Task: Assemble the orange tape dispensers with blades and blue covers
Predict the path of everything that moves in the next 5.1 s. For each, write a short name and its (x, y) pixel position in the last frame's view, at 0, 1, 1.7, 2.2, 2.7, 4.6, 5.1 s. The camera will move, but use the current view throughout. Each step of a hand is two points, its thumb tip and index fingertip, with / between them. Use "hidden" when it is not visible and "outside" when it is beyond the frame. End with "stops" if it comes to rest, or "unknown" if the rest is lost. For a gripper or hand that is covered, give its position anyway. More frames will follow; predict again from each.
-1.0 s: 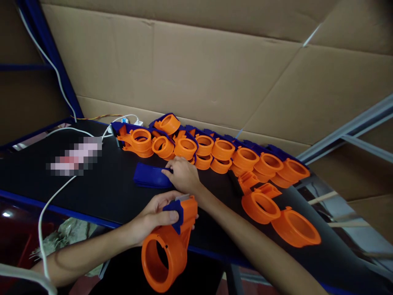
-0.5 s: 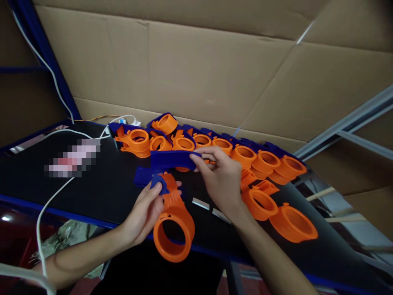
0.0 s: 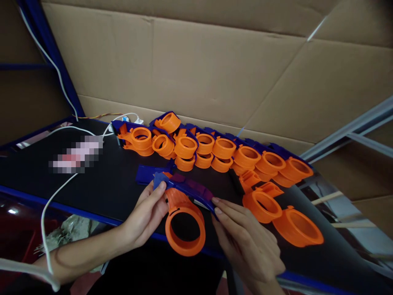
orange tape dispenser with blade: (182, 220) (182, 219) (185, 224) (175, 224) (178, 226) (325, 221) (323, 216)
blue plastic cover: (192, 189) (191, 199) (193, 201) (187, 210) (196, 238) (308, 198) (314, 196)
left hand: (165, 181)/(170, 177) (170, 194)/(165, 182) (169, 191)/(168, 187) (171, 203)/(168, 183) (185, 258)/(186, 204) (189, 212)/(195, 213) (191, 216)/(197, 216)
right hand: (217, 212)/(215, 209) (212, 226)/(207, 222) (216, 226)/(213, 223) (210, 256)/(202, 224) (198, 222)/(198, 217) (333, 210)/(339, 211) (331, 211)/(332, 204)

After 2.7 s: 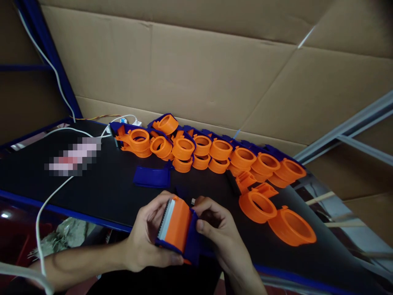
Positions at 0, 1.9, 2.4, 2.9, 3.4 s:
orange tape dispenser with blade: (176, 226) (318, 221) (315, 216) stops
blue plastic cover: (193, 238) (302, 198) (307, 197) stops
orange tape dispenser body: (289, 224) (289, 224) (289, 224) (293, 232) (220, 254)
left hand: (182, 258)/(183, 205) (187, 213)/(193, 214) (188, 217)/(194, 217) (189, 217)/(194, 219) (185, 222)/(192, 192)
right hand: (195, 222)/(195, 218) (325, 210)/(331, 211) (324, 211)/(324, 205) (288, 233)/(288, 211) outside/(217, 236)

